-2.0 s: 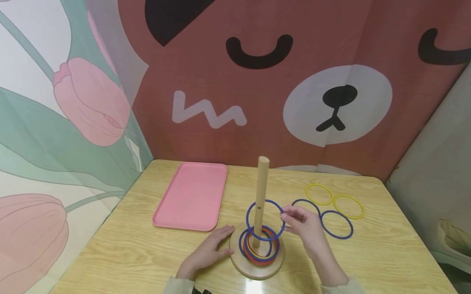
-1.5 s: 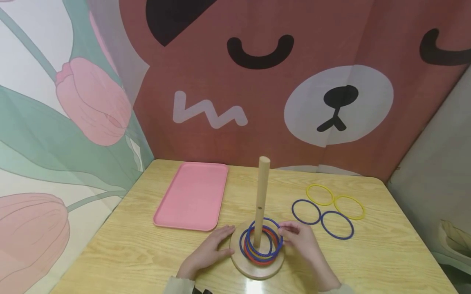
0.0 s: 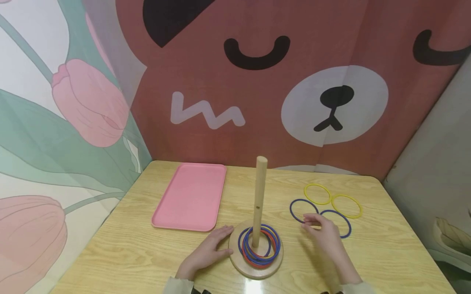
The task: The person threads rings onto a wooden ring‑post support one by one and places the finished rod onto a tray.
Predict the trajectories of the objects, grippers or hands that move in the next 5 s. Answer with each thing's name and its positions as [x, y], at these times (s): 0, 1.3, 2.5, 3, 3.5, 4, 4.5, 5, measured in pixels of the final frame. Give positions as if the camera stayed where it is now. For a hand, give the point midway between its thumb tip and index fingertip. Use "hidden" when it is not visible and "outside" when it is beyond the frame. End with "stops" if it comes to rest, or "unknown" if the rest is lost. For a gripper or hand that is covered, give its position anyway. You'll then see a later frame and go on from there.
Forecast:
blue plastic ring: [335, 224] [335, 224] [333, 232] [331, 235] [328, 235] [326, 236] [325, 232] [325, 216]
right hand: [306, 221] [347, 226] [353, 230] [351, 231] [346, 231] [342, 232] [342, 230] [338, 217]

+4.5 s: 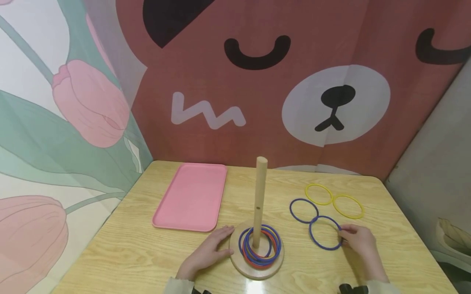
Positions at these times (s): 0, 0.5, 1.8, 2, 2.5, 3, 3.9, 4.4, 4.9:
blue plastic ring: [326, 233] [326, 217] [298, 149] [290, 152] [270, 171] [262, 197] [260, 229] [262, 249] [262, 249]
right hand: [343, 231] [340, 218] [321, 151] [313, 153] [293, 169] [281, 194] [277, 225] [277, 232] [293, 222]

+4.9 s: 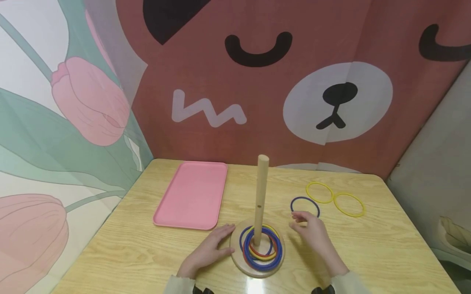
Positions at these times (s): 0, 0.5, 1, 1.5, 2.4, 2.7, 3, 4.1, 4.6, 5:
blue plastic ring: [305, 208] [305, 208] [305, 207] [304, 207] [304, 204] [303, 202] [303, 202] [299, 192] [300, 176] [297, 165]
right hand: [294, 220] [312, 210] [312, 210] [309, 208] [310, 206] [310, 204] [309, 204] [303, 194] [307, 177] [307, 164]

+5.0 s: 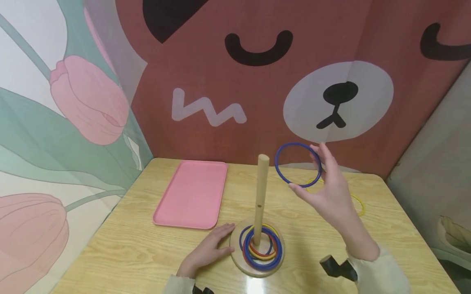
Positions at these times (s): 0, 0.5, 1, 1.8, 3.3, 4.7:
blue plastic ring: [298, 165] [289, 159] [274, 169] [267, 195] [258, 241] [259, 244]
right hand: [307, 164] [297, 160] [280, 171] [272, 196] [265, 238] [280, 226]

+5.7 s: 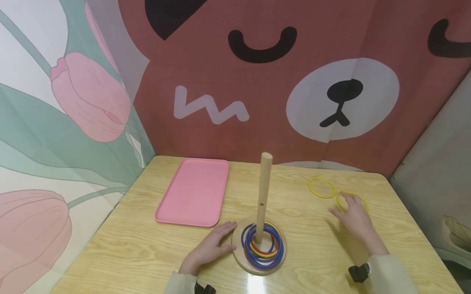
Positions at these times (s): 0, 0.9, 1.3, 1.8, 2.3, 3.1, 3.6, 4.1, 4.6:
yellow plastic ring: [352, 203] [352, 203] [351, 202] [350, 204] [346, 201] [342, 210] [342, 210] [338, 210] [332, 193]
right hand: [337, 202] [358, 204] [357, 205] [358, 209] [360, 205] [361, 208] [360, 208] [355, 208] [348, 190]

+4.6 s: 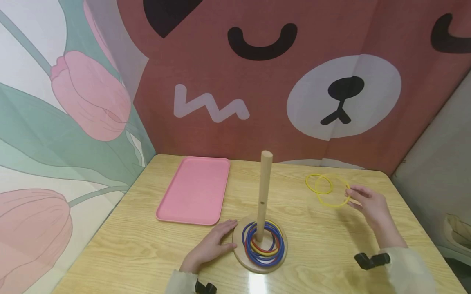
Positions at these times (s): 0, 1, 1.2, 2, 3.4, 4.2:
yellow plastic ring: [333, 191] [313, 163] [303, 162] [274, 171] [267, 205] [266, 235]
right hand: [349, 189] [334, 163] [323, 160] [294, 169] [286, 200] [280, 224]

